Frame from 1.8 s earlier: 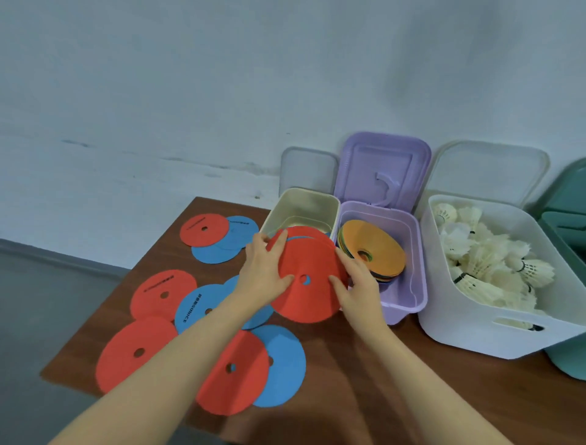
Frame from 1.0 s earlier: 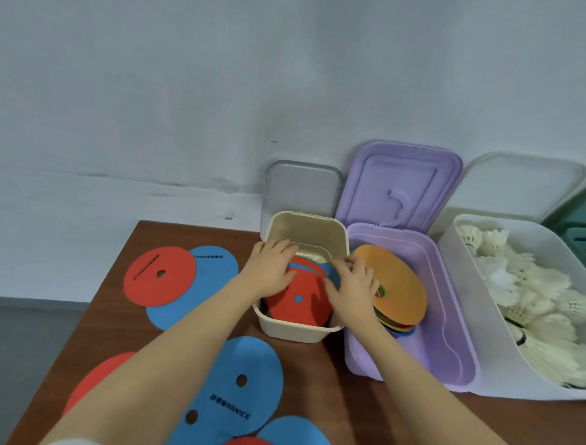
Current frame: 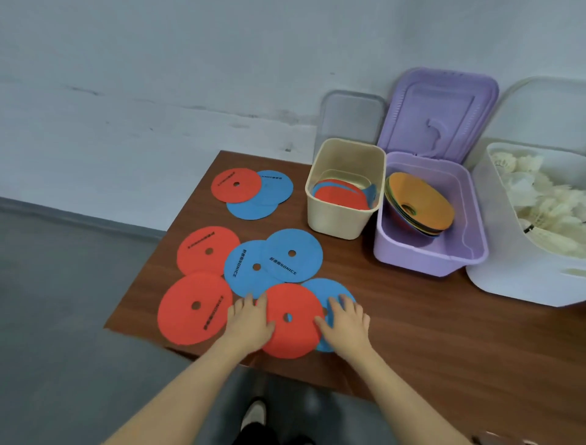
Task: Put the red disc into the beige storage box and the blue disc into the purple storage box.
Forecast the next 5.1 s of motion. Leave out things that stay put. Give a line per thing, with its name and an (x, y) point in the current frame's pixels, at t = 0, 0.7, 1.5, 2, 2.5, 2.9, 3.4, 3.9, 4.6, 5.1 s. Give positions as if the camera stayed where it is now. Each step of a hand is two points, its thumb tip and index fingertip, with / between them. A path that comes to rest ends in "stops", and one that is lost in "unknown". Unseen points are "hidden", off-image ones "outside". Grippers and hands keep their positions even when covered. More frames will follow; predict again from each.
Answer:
plain red disc: (288, 318) (327, 333) (326, 315) (329, 321) (304, 275) (301, 277) (300, 278) (307, 225) (342, 201) (335, 204)
blue disc with black lettering: (292, 254) (292, 254) (292, 254) (292, 254) (292, 254) (292, 254) (293, 238) (288, 178) (346, 158) (331, 167)
left hand: (275, 318)/(263, 288) (308, 341)/(301, 298) (317, 340)/(305, 297) (307, 322)/(305, 283) (284, 259)/(280, 231) (279, 260)/(279, 233) (272, 258)/(273, 227) (270, 208)/(267, 178) (327, 174)/(334, 155) (304, 179)/(308, 161)
right hand: (316, 312)/(330, 292) (324, 325)/(353, 306) (329, 321)/(358, 302) (346, 322)/(352, 296) (320, 276)/(328, 254) (306, 273)/(327, 257) (305, 273)/(315, 251) (311, 215)/(319, 193) (365, 183)/(372, 174) (340, 188)/(342, 181)

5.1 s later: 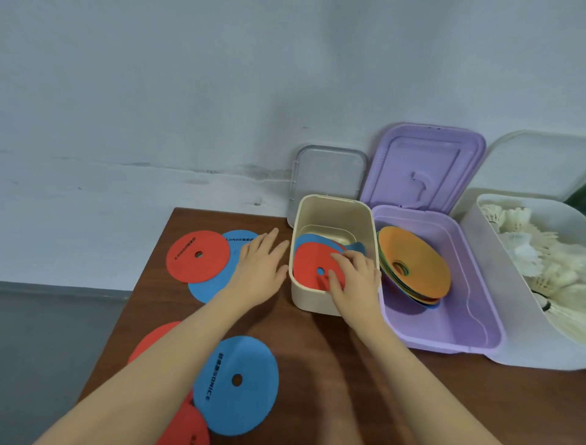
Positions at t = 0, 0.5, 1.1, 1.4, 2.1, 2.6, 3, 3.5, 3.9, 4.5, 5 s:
blue disc with black lettering: (236, 382) (236, 382) (236, 382) (236, 382) (236, 370) (197, 383) (190, 401) (190, 404) (266, 304) (336, 242) (309, 239)
red disc with black lettering: (157, 341) (157, 341) (157, 341) (157, 341) (196, 368) (200, 389) (195, 400) (197, 401) (271, 302) (334, 246) hidden
red disc with black lettering: (186, 427) (186, 427) outside (194, 413) (234, 375) (209, 384) (205, 401) (212, 400) (277, 304) (332, 254) (319, 266)
left hand: (286, 261)/(287, 235) (148, 390)/(146, 352) outside/(129, 415) (152, 421)/(158, 369) (189, 389)/(170, 353) (173, 407)/(159, 360) (166, 429)/(170, 369) (174, 427)/(166, 361) (250, 318)/(240, 260) (324, 251)/(317, 213) (272, 243)/(274, 217)
right hand: (332, 271)/(332, 258) (212, 390)/(221, 372) (181, 444)/(183, 406) (215, 411)/(218, 376) (245, 379)/(275, 366) (213, 397)/(241, 366) (209, 416)/(230, 375) (219, 415)/(230, 376) (292, 319)/(310, 290) (361, 249)/(368, 234) (319, 254)/(324, 242)

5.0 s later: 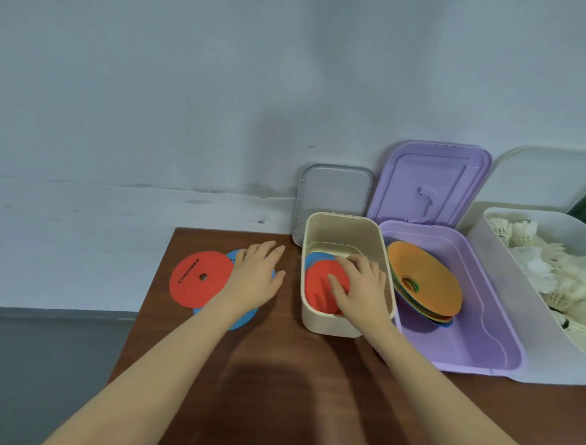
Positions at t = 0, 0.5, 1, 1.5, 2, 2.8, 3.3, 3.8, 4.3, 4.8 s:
red disc with black lettering: (202, 278) (203, 278) (223, 283) (248, 292) (234, 327) (230, 332) (226, 331) (219, 331) (236, 310) (329, 253)
blue disc with black lettering: (240, 266) (244, 273) (258, 275) (247, 276) (230, 303) (228, 316) (230, 324) (225, 325) (238, 303) (327, 244)
left hand: (284, 266)/(284, 238) (190, 283)/(189, 256) (208, 291)/(200, 259) (224, 278)/(217, 254) (203, 319)/(202, 288) (192, 325)/(195, 295) (195, 324)/(195, 290) (193, 332)/(201, 288) (210, 311)/(210, 265) (310, 253)/(311, 208)
right hand: (332, 276)/(336, 262) (233, 275)/(245, 257) (238, 277)/(266, 262) (236, 283)/(260, 261) (221, 321)/(249, 284) (224, 326)/(252, 307) (220, 326)/(252, 311) (227, 340)/(231, 310) (251, 317)/(256, 287) (355, 258)/(364, 227)

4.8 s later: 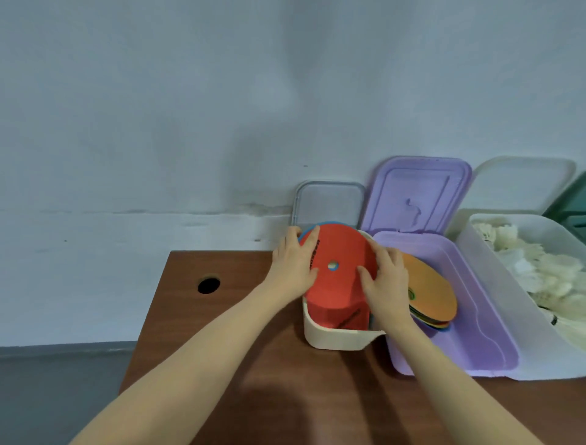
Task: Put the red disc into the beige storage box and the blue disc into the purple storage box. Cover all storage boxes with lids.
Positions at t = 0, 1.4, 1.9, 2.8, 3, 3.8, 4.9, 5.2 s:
red disc with black lettering: (333, 266) (343, 299) (343, 299) (343, 299) (343, 299) (343, 299) hidden hidden
blue disc with black lettering: (330, 257) (326, 272) (326, 272) (326, 272) (326, 272) (326, 272) hidden hidden
light grey lid: (328, 206) (328, 206) (323, 208) (319, 216) (318, 210) (344, 224) (349, 276) (347, 274)
left hand: (316, 267)/(314, 223) (324, 211)/(318, 178) (313, 203)/(301, 179) (292, 198)/(289, 193) (289, 189)/(286, 184) (311, 226)/(310, 212) (327, 327)/(324, 322) (321, 325)/(319, 318)
right hand: (360, 269)/(366, 238) (359, 228)/(363, 193) (351, 215)/(350, 184) (351, 199)/(344, 191) (349, 193)/(342, 184) (394, 231)/(383, 217) (397, 331)/(387, 322) (395, 326)/(385, 319)

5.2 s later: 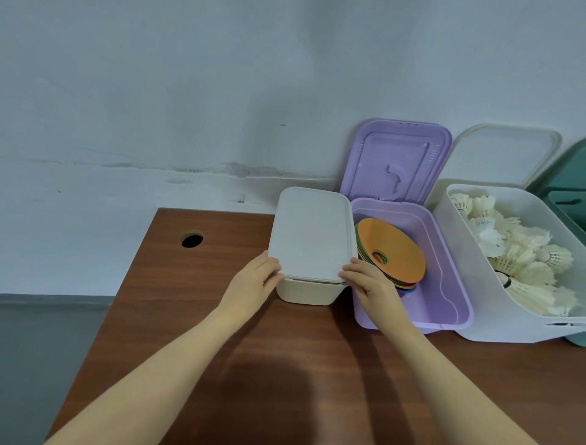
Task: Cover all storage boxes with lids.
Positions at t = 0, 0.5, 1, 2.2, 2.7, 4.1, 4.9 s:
light grey lid: (312, 234) (313, 235) (313, 234) (299, 251) (298, 251) (301, 251) (307, 251)
beige storage box: (312, 268) (312, 268) (312, 268) (298, 285) stops
left hand: (279, 276)/(278, 270) (283, 283)/(282, 275) (295, 248)/(284, 226) (291, 256)/(267, 231) (288, 255)/(264, 229) (290, 233)/(269, 209) (356, 178)/(347, 147)
right hand: (350, 282)/(342, 276) (352, 283)/(346, 278) (347, 259)/(348, 245) (340, 269)/(336, 254) (332, 258)/(332, 241) (317, 226)/(327, 208) (406, 179)/(414, 156)

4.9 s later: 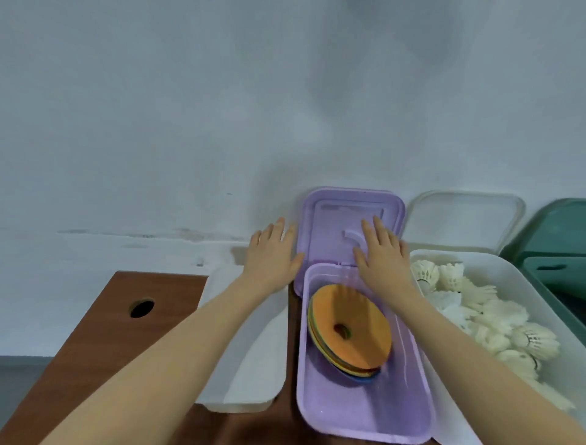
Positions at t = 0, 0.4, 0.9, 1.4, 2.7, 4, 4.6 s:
purple lid with handle: (350, 231) (354, 230) (355, 231) (367, 230) (364, 346) (354, 349) (377, 369)
left hand: (301, 248)/(292, 216) (345, 220)/(327, 186) (330, 213)/(318, 186) (330, 210)/(314, 177) (340, 434)/(328, 387) (333, 431)/(319, 392) (434, 326)/(411, 306)
right hand: (357, 249)/(365, 223) (390, 229)/(401, 201) (385, 227)/(399, 196) (420, 228)/(438, 185) (400, 436)/(398, 402) (399, 437)/(395, 403) (513, 329)/(504, 300)

